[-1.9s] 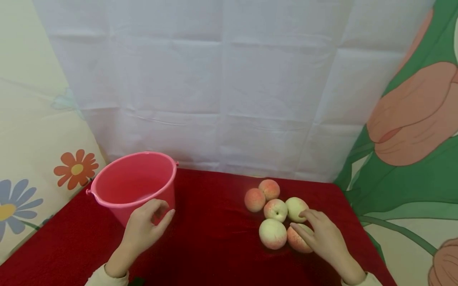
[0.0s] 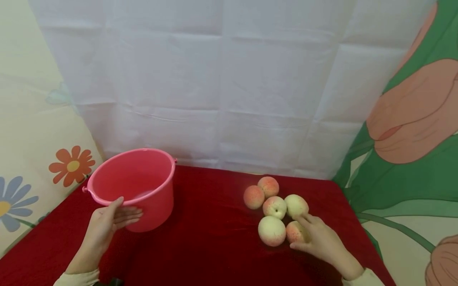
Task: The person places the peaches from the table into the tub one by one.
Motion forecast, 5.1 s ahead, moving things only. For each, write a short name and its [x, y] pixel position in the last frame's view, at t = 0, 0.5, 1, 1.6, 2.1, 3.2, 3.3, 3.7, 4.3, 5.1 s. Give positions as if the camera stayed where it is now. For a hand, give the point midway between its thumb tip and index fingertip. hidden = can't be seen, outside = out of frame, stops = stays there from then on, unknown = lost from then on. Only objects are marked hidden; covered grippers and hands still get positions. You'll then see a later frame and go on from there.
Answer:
pink-orange peach: [297, 234] [296, 233] [297, 234] [300, 229] [301, 218] [291, 201] [289, 199] [282, 193] [267, 185] [252, 177]
right hand: [296, 234] [296, 236] [298, 237] [300, 231] [300, 219] [292, 203] [290, 201] [282, 196] [269, 187] [252, 179]

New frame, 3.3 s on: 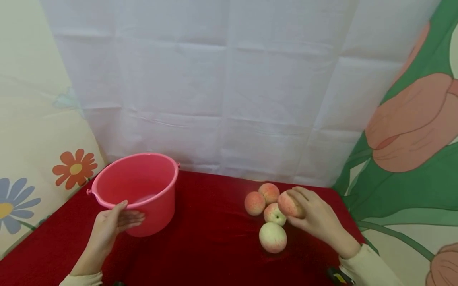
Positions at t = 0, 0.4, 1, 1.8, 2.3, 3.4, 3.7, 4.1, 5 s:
pink-orange peach: [291, 204] [283, 198] [269, 190] [254, 182] [244, 176] [221, 167] [210, 164] [200, 160] [168, 156]
right hand: [291, 207] [283, 201] [270, 192] [254, 183] [243, 177] [218, 167] [207, 164] [198, 159] [167, 154]

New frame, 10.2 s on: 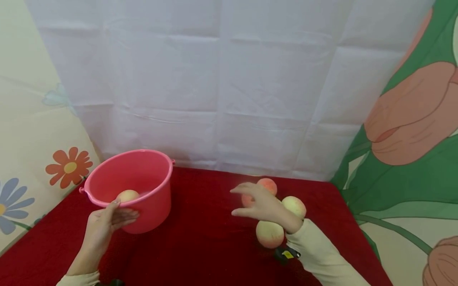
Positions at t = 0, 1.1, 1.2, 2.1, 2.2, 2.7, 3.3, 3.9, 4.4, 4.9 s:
right hand: [233, 204] [257, 219] [258, 220] [273, 227] [274, 227] [269, 231] [267, 233] [267, 232] [267, 231] [268, 226]

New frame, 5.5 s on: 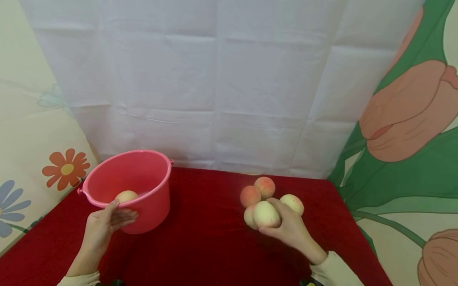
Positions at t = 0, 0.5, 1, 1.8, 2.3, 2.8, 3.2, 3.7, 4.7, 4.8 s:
large pale yellow peach: [266, 215] [264, 209] [259, 201] [244, 188] [237, 183] [232, 176] [223, 172] [214, 168] [194, 159] [192, 158]
right hand: [265, 218] [263, 211] [258, 204] [242, 190] [236, 185] [229, 178] [221, 173] [212, 167] [192, 158] [189, 158]

